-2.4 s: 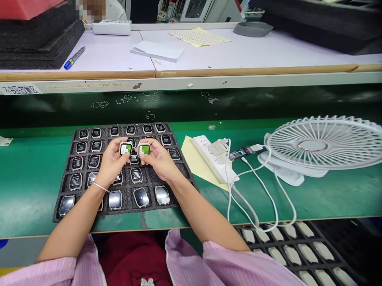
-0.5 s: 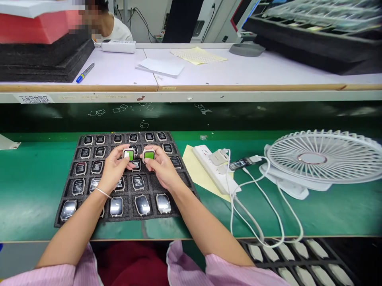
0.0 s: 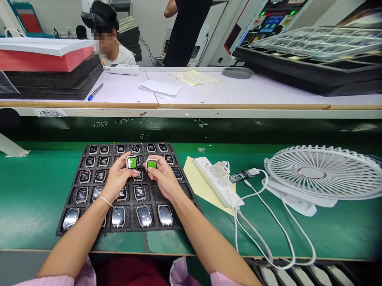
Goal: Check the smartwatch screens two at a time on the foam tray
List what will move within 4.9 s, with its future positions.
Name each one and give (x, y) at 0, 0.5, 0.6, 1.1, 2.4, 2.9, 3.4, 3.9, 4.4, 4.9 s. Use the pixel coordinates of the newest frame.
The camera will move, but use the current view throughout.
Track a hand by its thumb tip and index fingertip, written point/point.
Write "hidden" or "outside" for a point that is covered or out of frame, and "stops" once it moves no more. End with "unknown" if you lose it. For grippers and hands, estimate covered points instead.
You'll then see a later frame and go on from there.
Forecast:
silver smartwatch: (132, 162) (132, 167) (132, 169) (132, 167) (130, 166) (134, 166) (164, 191) (161, 191) stops
silver smartwatch: (152, 164) (152, 164) (152, 165) (152, 164) (145, 164) (157, 162) (180, 192) stops
silver smartwatch: (103, 222) (103, 222) (103, 222) (103, 222) (103, 222) (103, 222) (103, 222) (103, 222) (103, 222) (95, 221)
left hand: (133, 170)/(130, 153) (134, 161)/(132, 160) (133, 160)/(131, 161) (134, 166)/(131, 160) (129, 161)/(130, 158) (142, 176)/(135, 158) (167, 200)/(165, 186) (132, 196)/(130, 184) (75, 221)/(67, 215) (74, 214)/(69, 207)
right hand: (146, 168)/(149, 158) (147, 168)/(149, 158) (147, 168)/(149, 158) (147, 168)/(149, 158) (148, 165)/(145, 155) (154, 171)/(157, 151) (182, 199)/(173, 181) (183, 202)/(177, 188) (114, 221)/(114, 212) (97, 222)/(98, 215)

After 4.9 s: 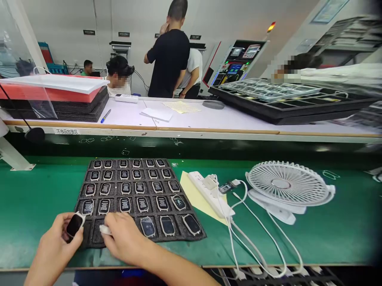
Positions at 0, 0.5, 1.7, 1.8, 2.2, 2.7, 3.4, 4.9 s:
silver smartwatch: (75, 226) (130, 175) (129, 180) stops
silver smartwatch: (106, 230) (144, 177) stops
left hand: (83, 225)/(77, 219) (137, 180)/(135, 171) (134, 183)/(131, 172) stops
right hand: (104, 234)/(105, 227) (145, 175)/(141, 169) (146, 178)/(141, 168) stops

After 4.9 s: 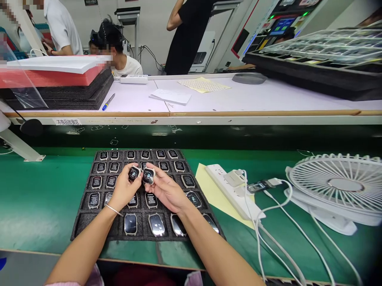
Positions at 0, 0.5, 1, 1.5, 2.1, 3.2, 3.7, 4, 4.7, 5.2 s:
left hand: (140, 175)/(138, 165) (139, 177)/(137, 166) (138, 177)/(137, 167) (141, 175)/(137, 166) (140, 176)/(138, 166) (140, 176)/(138, 166) (140, 176)/(138, 166) (141, 176)/(139, 167) (141, 177)/(139, 168) (136, 167)/(136, 164)

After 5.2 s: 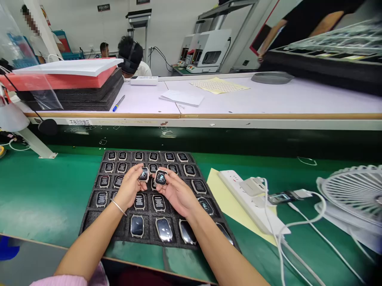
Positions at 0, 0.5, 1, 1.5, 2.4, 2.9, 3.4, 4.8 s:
silver smartwatch: (143, 174) (146, 174) (148, 176) (148, 176) (149, 178) (150, 178) (148, 177) (149, 208)
left hand: (144, 168)/(144, 165) (148, 174)/(146, 167) (148, 178)/(148, 168) (151, 178)/(148, 168) (150, 173)/(150, 170) (150, 178)/(150, 171) (151, 177)/(149, 170) (169, 248)/(152, 154)

